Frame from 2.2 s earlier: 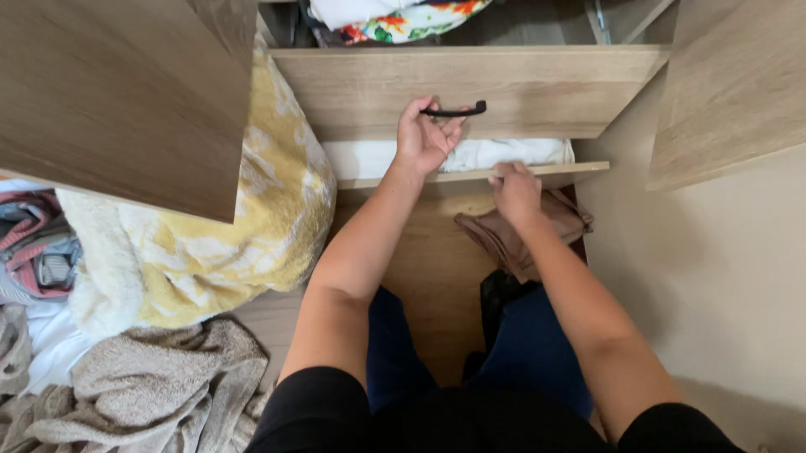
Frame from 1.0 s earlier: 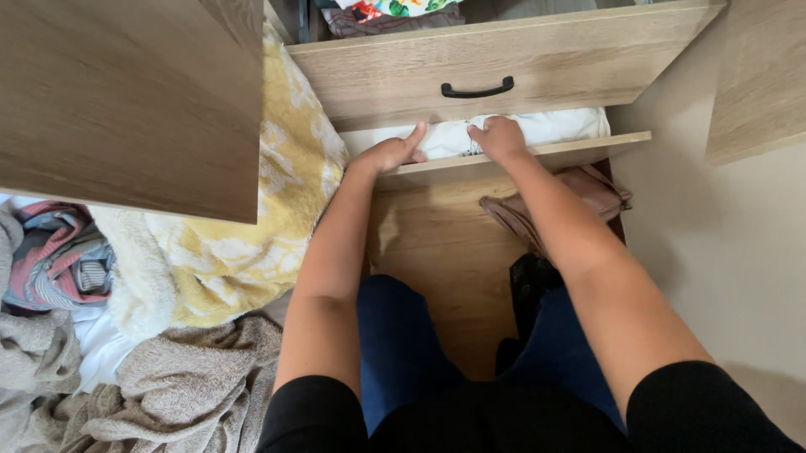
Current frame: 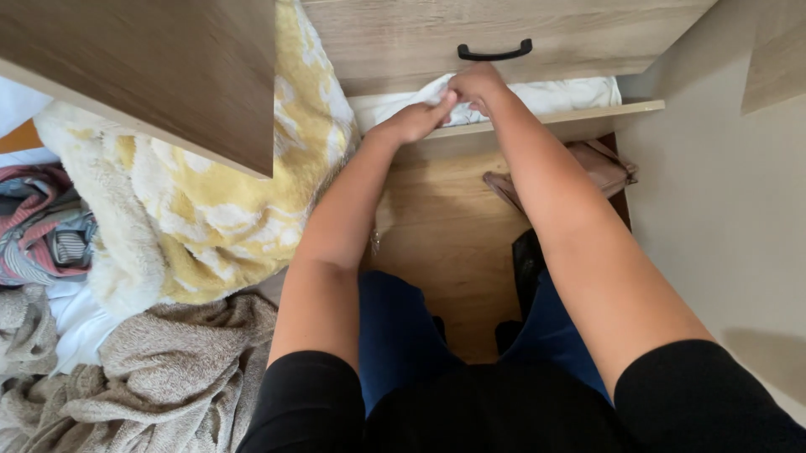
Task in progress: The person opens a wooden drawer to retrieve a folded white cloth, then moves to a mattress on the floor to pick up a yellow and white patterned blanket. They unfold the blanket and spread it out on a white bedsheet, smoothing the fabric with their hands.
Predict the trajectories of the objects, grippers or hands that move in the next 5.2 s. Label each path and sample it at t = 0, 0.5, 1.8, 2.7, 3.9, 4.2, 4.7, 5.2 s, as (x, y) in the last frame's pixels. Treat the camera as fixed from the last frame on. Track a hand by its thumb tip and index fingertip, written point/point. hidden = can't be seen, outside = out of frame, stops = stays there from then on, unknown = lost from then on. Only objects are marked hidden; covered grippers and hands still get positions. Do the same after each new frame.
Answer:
wooden drawer with black handle: (494, 33) (494, 33) (494, 33) (494, 33) (497, 42) (491, 65) (481, 53) (480, 10)
wooden drawer of white linens: (485, 136) (485, 136) (485, 136) (485, 136) (489, 139) (483, 140) (478, 127) (479, 87)
folded white cloth: (409, 103) (417, 107) (428, 54) (382, 52) stops
left hand: (455, 93)/(450, 127) (463, 97)/(440, 132) (428, 52)/(441, 57) (476, 61)/(475, 59) (477, 74)/(476, 73) (477, 97)/(473, 98) (474, 83)/(470, 84) (470, 41)/(473, 35)
right hand: (455, 90)/(452, 86) (446, 130)/(470, 113) (464, 67)/(469, 82) (513, 108)/(514, 113) (488, 134)/(477, 145) (477, 139)/(473, 145) (477, 123)/(469, 132) (481, 79)/(471, 92)

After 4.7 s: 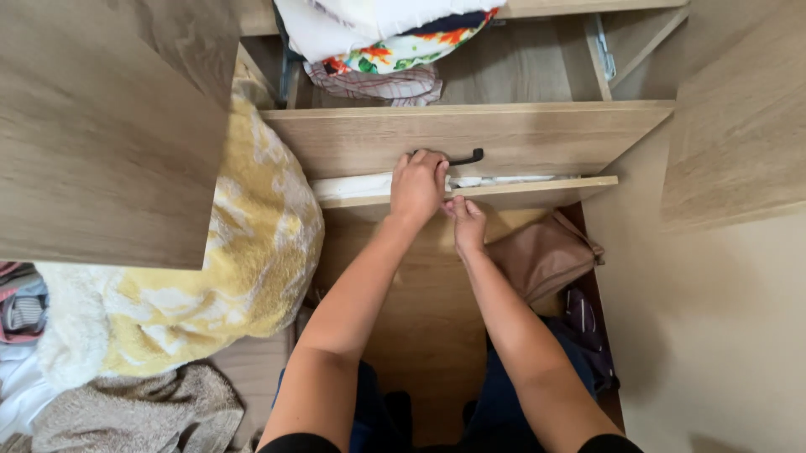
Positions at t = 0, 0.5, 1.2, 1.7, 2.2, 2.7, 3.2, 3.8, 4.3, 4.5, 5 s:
wooden drawer with black handle: (451, 138) (452, 98) (454, 76) (446, 85) stops
wooden drawer of white linens: (458, 199) (460, 161) (464, 139) (455, 143) (460, 148) stops
stack of folded white and floral clothes: (388, 30) (388, 30) (388, 30) (388, 30) (388, 30) outside outside stops
left hand: (447, 163)/(444, 163) (444, 124)/(448, 118) (453, 117)/(451, 93) (439, 161)/(442, 148) (409, 92)/(402, 59) (415, 91)/(411, 61) (410, 142)/(403, 112) (323, 144)/(337, 154) outside unknown
right hand: (459, 193)/(451, 202) (462, 154)/(454, 164) (461, 126)/(456, 135) (431, 130)/(430, 141) (458, 27)/(431, 51) outside outside/(441, 22) (376, 116)/(367, 133) (413, 38)/(402, 68) outside unknown

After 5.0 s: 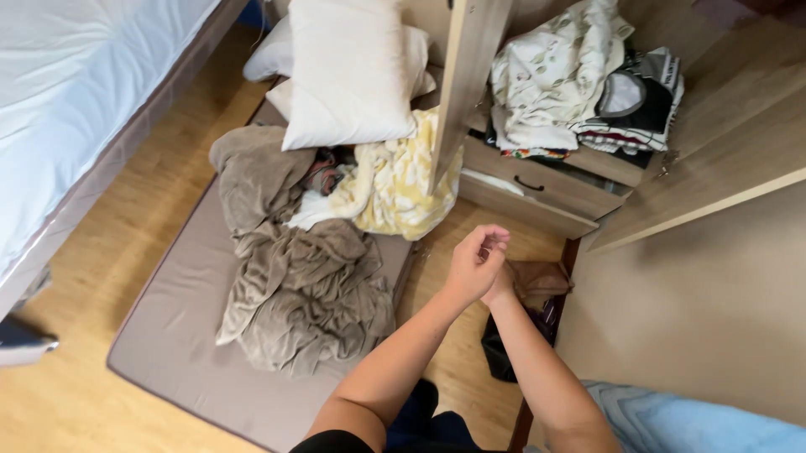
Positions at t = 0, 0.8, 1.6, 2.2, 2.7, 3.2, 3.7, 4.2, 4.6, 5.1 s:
left hand: (501, 246)/(505, 235) (411, 334)/(417, 322) (362, 430)/(369, 416) outside outside outside outside outside outside outside
right hand: (530, 230)/(522, 239) (429, 333)/(419, 338) (403, 365)/(396, 369) (315, 396)/(310, 407) (207, 419)/(199, 418) (206, 406)/(199, 408) (175, 374)/(169, 374) (95, 349)/(91, 347) (89, 343)/(82, 342) (69, 311)/(60, 312)

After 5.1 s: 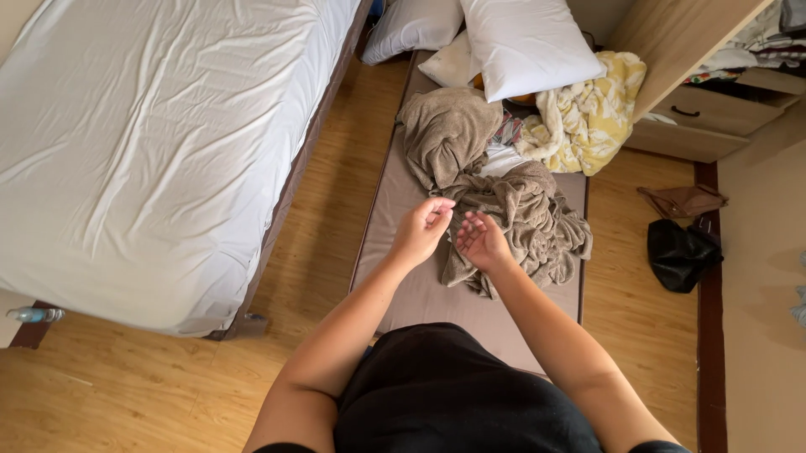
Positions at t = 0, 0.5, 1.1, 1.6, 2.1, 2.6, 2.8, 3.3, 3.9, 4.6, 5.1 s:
left hand: (450, 213)/(454, 204) (383, 171)/(391, 164) (363, 161)/(372, 157) (395, 153)/(403, 148) (409, 100)/(413, 97) (406, 68)/(408, 66) (408, 62)/(412, 61) (415, 73)/(420, 74) (444, 41)/(449, 45) (471, 44)/(475, 48) (479, 68)/(480, 73)
right hand: (479, 212)/(468, 215) (428, 189)/(419, 190) (409, 195)/(400, 194) (437, 189)/(428, 186) (444, 142)/(437, 138) (431, 114)/(426, 110) (436, 116)/(430, 112) (444, 114)/(437, 110) (461, 85)/(456, 80) (482, 88)/(479, 84) (489, 94)/(485, 90)

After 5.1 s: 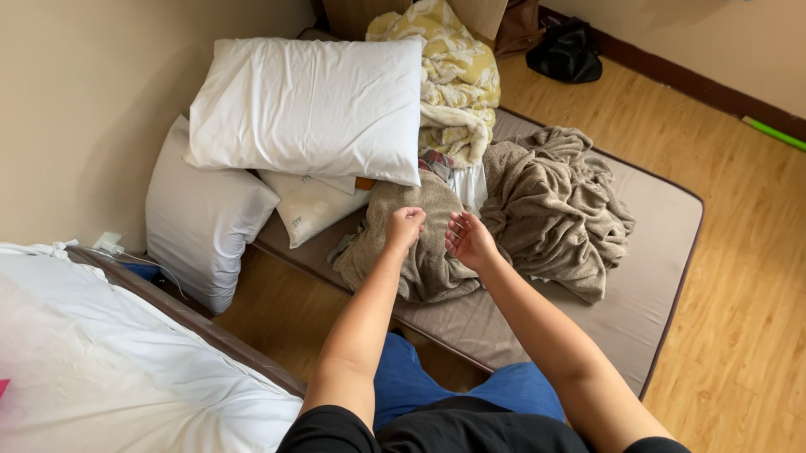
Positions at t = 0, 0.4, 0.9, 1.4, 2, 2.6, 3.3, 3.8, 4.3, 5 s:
beige-brown towel: (413, 245) (413, 245) (413, 231) (417, 237) (410, 258) (486, 309) (489, 321) (504, 305) (532, 322) (534, 321)
left hand: (424, 216)/(421, 214) (424, 217)/(420, 218) (434, 218)/(423, 217) (438, 245)/(436, 243) (459, 248)/(457, 243) (543, 286)/(539, 278) (535, 312)/(532, 302) (517, 329)/(514, 316) (562, 325)/(544, 283) (566, 311)/(566, 310)
right hand: (462, 212)/(452, 215) (462, 209)/(451, 212) (470, 217)/(460, 219) (480, 236)/(470, 238) (473, 260)/(466, 264) (536, 312)/(569, 285) (537, 307)/(545, 309) (573, 281)/(581, 295) (599, 286)/(608, 304) (601, 287)/(604, 298)

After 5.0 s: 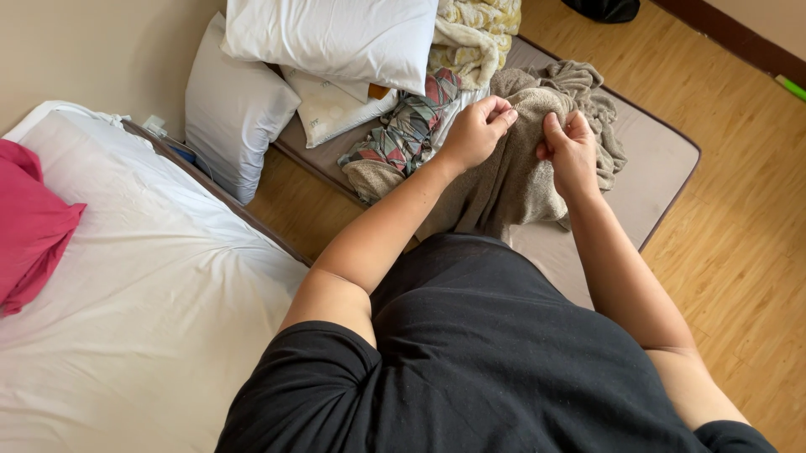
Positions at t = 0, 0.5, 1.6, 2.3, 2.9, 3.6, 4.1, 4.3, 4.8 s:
beige-brown towel: (504, 170) (483, 187) (498, 165) (491, 175) (506, 177) (511, 172) (496, 180) (492, 187) (537, 212)
left hand: (514, 117)/(515, 120) (508, 112)/(508, 118) (507, 113)/(503, 123) (511, 110)/(509, 95) (520, 112)/(522, 110) (505, 111)/(507, 103) (497, 133)/(501, 126) (499, 136)/(508, 127) (571, 157)/(574, 148)
right hand: (550, 113)/(552, 125) (502, 148)/(520, 128) (551, 96)/(565, 103) (553, 113)/(565, 89) (533, 135)/(542, 128) (545, 133)/(546, 120) (533, 138)/(534, 127) (535, 137)/(535, 125) (597, 157)/(592, 147)

